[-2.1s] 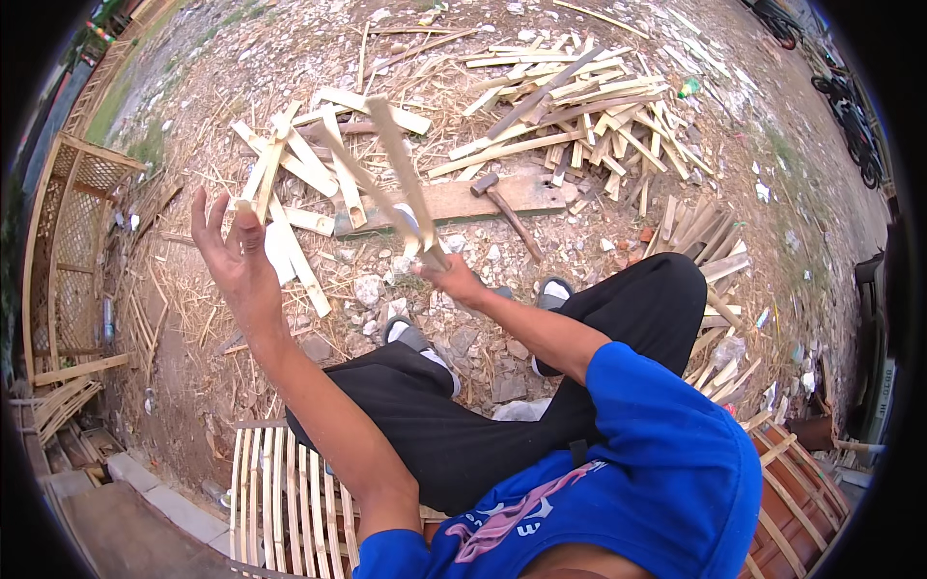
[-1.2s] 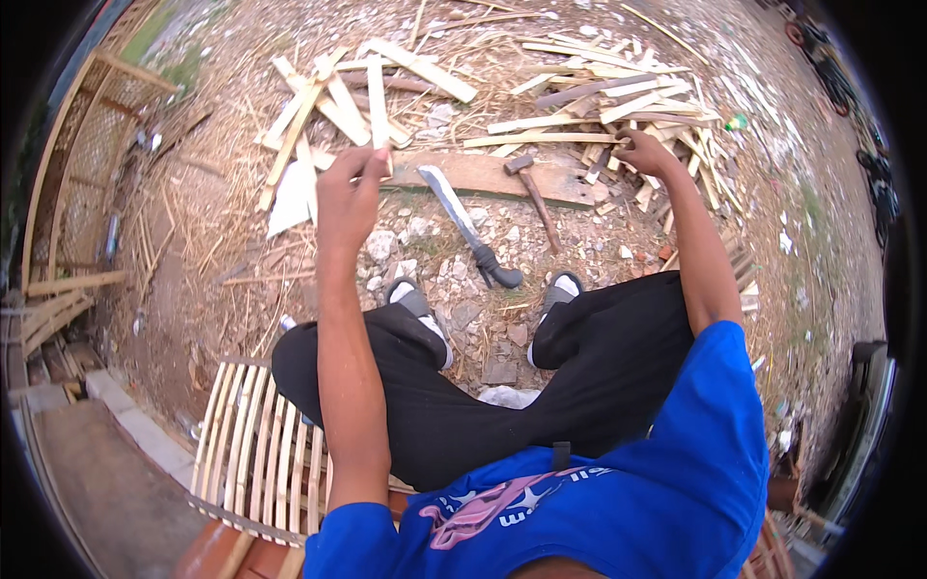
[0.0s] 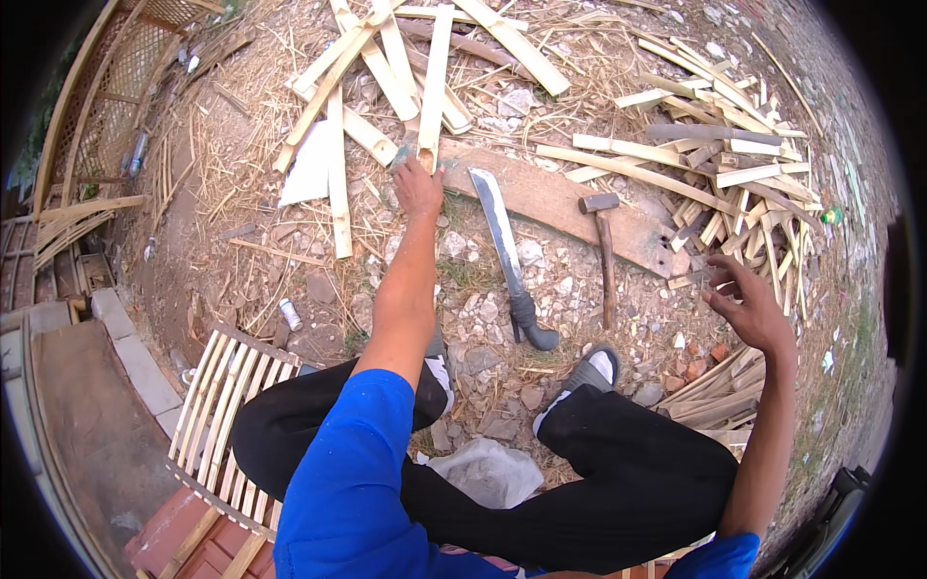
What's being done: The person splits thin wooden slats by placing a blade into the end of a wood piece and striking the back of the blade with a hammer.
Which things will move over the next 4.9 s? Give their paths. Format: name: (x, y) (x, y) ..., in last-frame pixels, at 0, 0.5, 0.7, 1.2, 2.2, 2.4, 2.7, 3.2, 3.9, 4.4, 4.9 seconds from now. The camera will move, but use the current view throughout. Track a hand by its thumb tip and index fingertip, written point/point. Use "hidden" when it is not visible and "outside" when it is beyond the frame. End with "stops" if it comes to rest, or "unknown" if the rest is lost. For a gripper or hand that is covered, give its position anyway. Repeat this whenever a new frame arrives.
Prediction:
machete with black handle: (507, 261) (507, 261) (507, 261) (507, 261) (510, 258) (557, 261) (690, 258) (568, 223) (560, 233) (554, 208) (444, 103)
wide bamboo slat: (435, 90) (432, 76) (406, 62) (383, 254) (335, 232) (369, 242) (416, 242) (482, 274) (494, 295) (508, 315) (374, 174)
left hand: (442, 170)/(408, 158) (392, 144)/(391, 129) (350, 79)/(350, 70) (308, 70)/(309, 42) (339, 113)/(324, 60) (364, 104)/(346, 55) (430, 93)/(399, 15) (520, 141)/outside (535, 154)/(432, 8) (490, 164)/(421, 36) (435, 191)/(502, 207)
right hand: (710, 298)/(714, 260) (708, 285)/(712, 250) (709, 284)/(715, 241) (691, 308)/(698, 257) (508, 326)/(545, 290) (572, 307)/(593, 297) (680, 345)/(709, 291) (527, 400)/(566, 314) (518, 396)/(549, 333) (494, 385)/(528, 312) (368, 335)/(493, 210)

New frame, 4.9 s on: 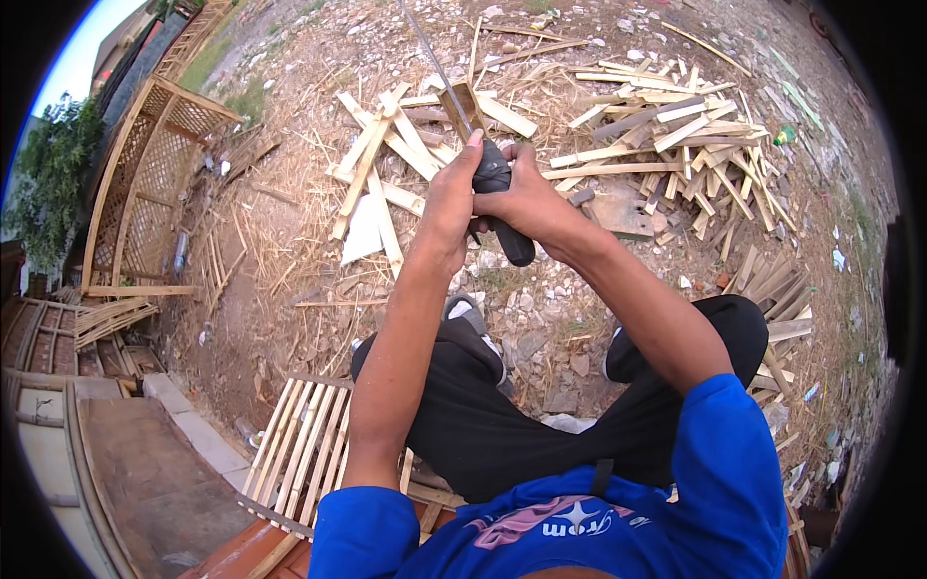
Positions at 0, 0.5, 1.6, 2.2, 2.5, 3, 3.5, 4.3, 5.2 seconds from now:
machete with black handle: (468, 127) (453, 123) (428, 129) (409, 135) (412, 135) (401, 137) (396, 134) (409, 132) (415, 141)
hammer with wooden handle: (591, 214) (607, 226) (534, 3) outside (498, 47) (491, 61) outside outside (477, 91)
wide bamboo slat: (468, 119) (485, 142) (452, 112) (438, 117) (445, 114) (438, 116) (426, 119) (439, 119) (442, 122)
left hand: (476, 142)/(501, 160) (431, 131)/(462, 155) (453, 135)/(478, 163) (447, 135)/(469, 163) (445, 134)/(472, 160) (425, 135)/(456, 158) (417, 138)/(445, 161) (424, 135)/(450, 161) (434, 140)/(453, 162)
right hand: (462, 197)/(497, 162) (598, 197)/(613, 187) (564, 30)/(571, 49) (536, 2)/(549, 12) (537, 65)/(568, 69) (529, 75)/(559, 86) outside outside (506, 104)/(524, 98)

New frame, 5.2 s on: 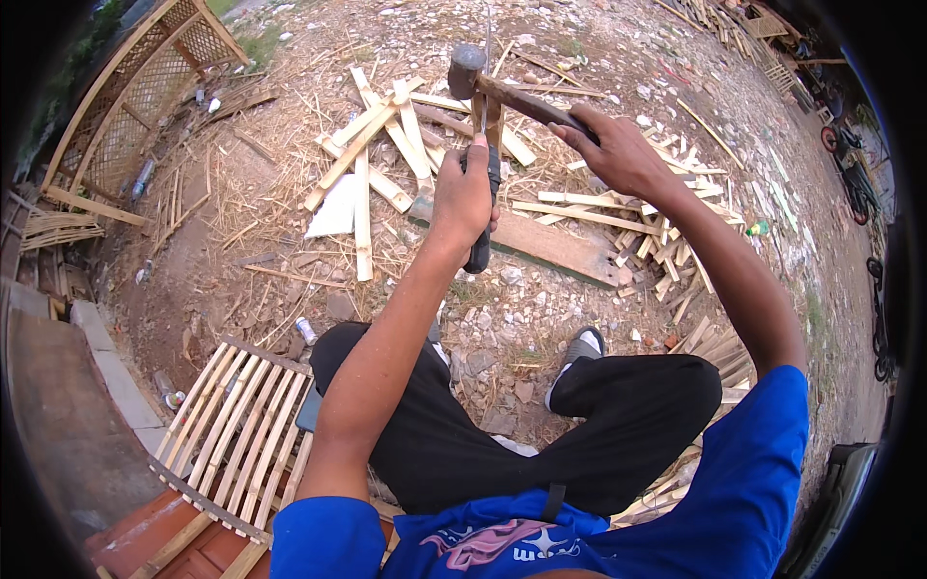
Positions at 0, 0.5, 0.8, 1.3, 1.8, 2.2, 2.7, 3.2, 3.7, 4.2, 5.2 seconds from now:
machete with black handle: (484, 130) (481, 125) (475, 124) (489, 126) (486, 130) (502, 136) (478, 128) (479, 133) (482, 148) (538, 154) (522, 142)
hammer with wooden handle: (533, 107) (548, 80) (560, 173) (611, 42) (606, 20) (545, 110) (555, 79) (615, 44) (591, 66) (639, 127) (709, 91)
wide bamboo slat: (491, 123) (488, 117) (481, 116) (494, 114) (490, 119) (506, 122) (484, 119) (487, 144) (493, 159) (546, 183) (537, 173)
left hand: (481, 137)/(483, 164) (479, 132)/(485, 164) (473, 136)/(479, 165) (486, 135)/(484, 160) (485, 142)/(483, 173) (495, 148)/(484, 167) (471, 141)/(471, 169) (473, 144)/(475, 171) (477, 160)/(474, 183) (527, 154)/(512, 183) (511, 141)/(503, 172)
right hand: (557, 129)/(569, 129) (577, 107)/(594, 121) (584, 186)/(603, 190) (621, 69)/(621, 90) (622, 39)/(626, 69) (564, 133)/(581, 148) (584, 118)/(593, 140) (628, 75)/(612, 77) (609, 97)/(615, 117) (657, 164)/(661, 186) (713, 105)/(696, 128)

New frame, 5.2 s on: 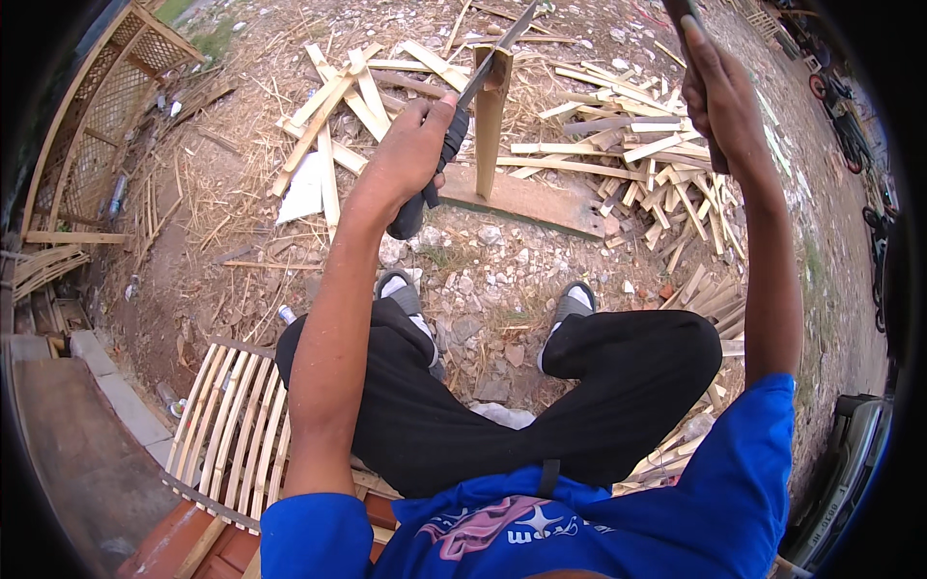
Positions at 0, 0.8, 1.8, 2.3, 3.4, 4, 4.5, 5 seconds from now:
machete with black handle: (468, 96) (479, 97) (473, 115) (487, 122) (515, 111) (515, 187) (502, 190) (512, 182)
hammer with wooden handle: (684, 20) (645, 14) (566, 189) (577, 194) hidden (580, 231) stops
wide bamboo slat: (488, 127) (491, 128) (485, 135) (491, 101) (500, 99) (499, 154) (497, 153) (510, 146)
left hand: (453, 97)/(451, 131) (468, 98)/(462, 133) (458, 115)/(448, 142) (477, 130)/(476, 159) (476, 109)/(527, 140) (496, 128)/(474, 93) (500, 120)/(488, 112) (502, 129)/(495, 116)
right hand: (690, 34)/(672, 63) (646, 39)/(644, 75) (576, 205)/(593, 220) (569, 218)/(582, 230) (559, 146)/(506, 180) (509, 258)/(514, 243) (500, 253)/(505, 224) (510, 250)/(524, 229)

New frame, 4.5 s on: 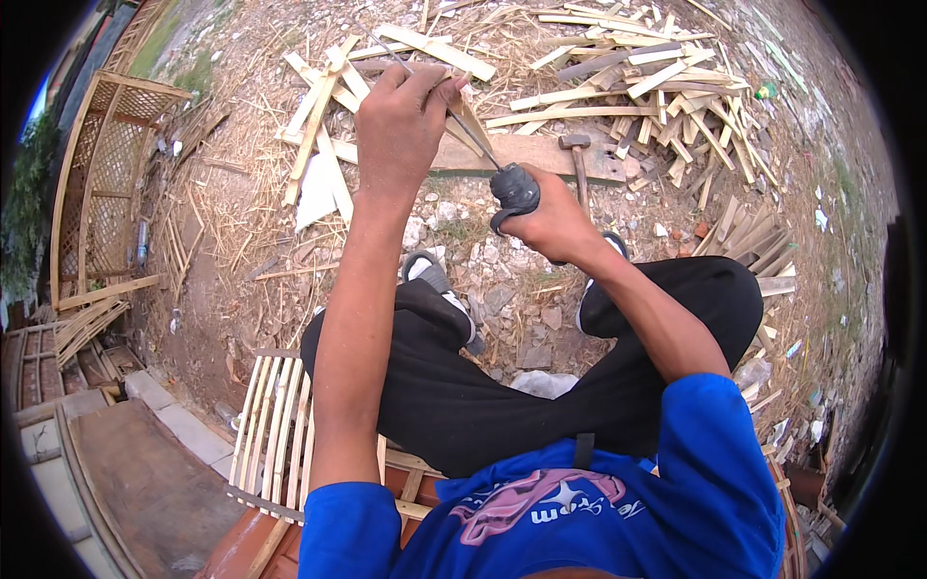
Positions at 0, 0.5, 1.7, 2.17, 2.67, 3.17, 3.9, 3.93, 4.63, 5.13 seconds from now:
machete with black handle: (488, 155) (502, 144) (496, 158) (501, 160) (505, 176) (494, 169) (495, 177) (496, 175) (500, 186) (508, 196)
wide bamboo slat: (466, 119) (483, 107) (485, 139) (484, 144) (495, 149) (489, 145) (490, 150) (492, 148) stops
left hand: (460, 84)/(445, 80) (469, 93)/(459, 81) (482, 92)/(467, 86) (484, 92)/(473, 80) (494, 97)/(485, 86) (476, 88)/(476, 86) (471, 91)/(466, 93) (474, 89)/(468, 93) (475, 87)/(472, 91) (482, 86)/(477, 82)
right hand: (498, 221)/(501, 190) (514, 215)/(526, 190) (510, 222)/(512, 196) (510, 230)/(511, 210) (512, 232)/(515, 222) (513, 218)/(517, 202) (510, 224)/(515, 217) (512, 223)/(517, 216) (509, 230)/(516, 226) (512, 235)/(522, 239)

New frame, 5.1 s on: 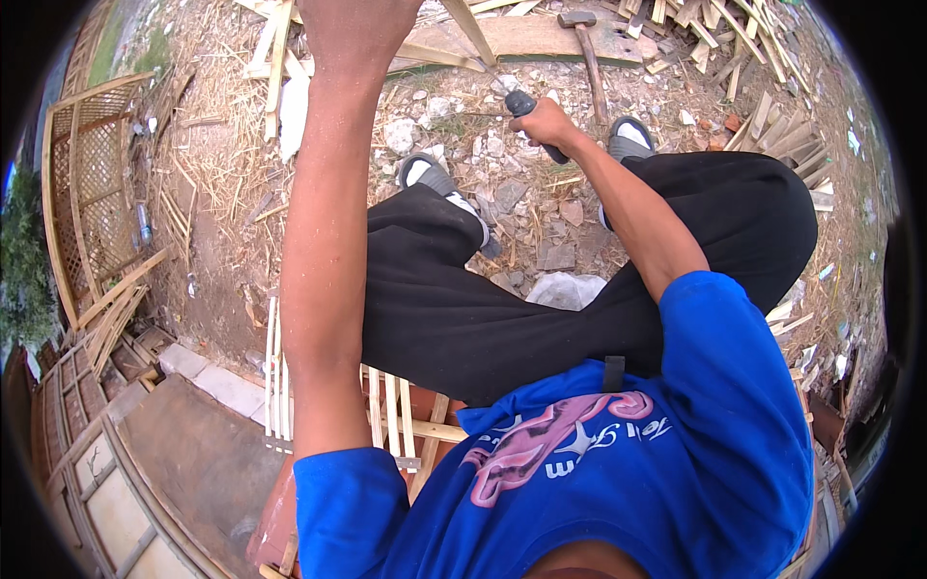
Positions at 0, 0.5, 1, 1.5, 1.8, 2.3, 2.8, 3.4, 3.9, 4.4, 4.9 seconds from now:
machete with black handle: (501, 83) (542, 121) (546, 121) (494, 95) (509, 90) (540, 101) (515, 78) (493, 90) stops
wide bamboo slat: (463, 20) (448, 14) (440, 22) (407, 37) (379, 20) (431, 0) outside outside outside outside outside
narrow bamboo strip: (432, 55) (432, 55) (432, 55) (432, 55) (357, 75) (391, 44) (391, 44) (357, 59) outside (445, 14) outside
left hand: outside outside outside (333, 15)/(311, 11) (271, 6)/(245, 9) outside outside outside outside outside outside
right hand: (513, 125)/(525, 129) (566, 171)/(579, 175) (558, 166)/(569, 173) (534, 148)/(540, 138) (539, 147)/(544, 137) (557, 150)/(571, 154) (531, 129)/(557, 95) (412, 68)/(412, 56) (415, 16)/outside outside outside

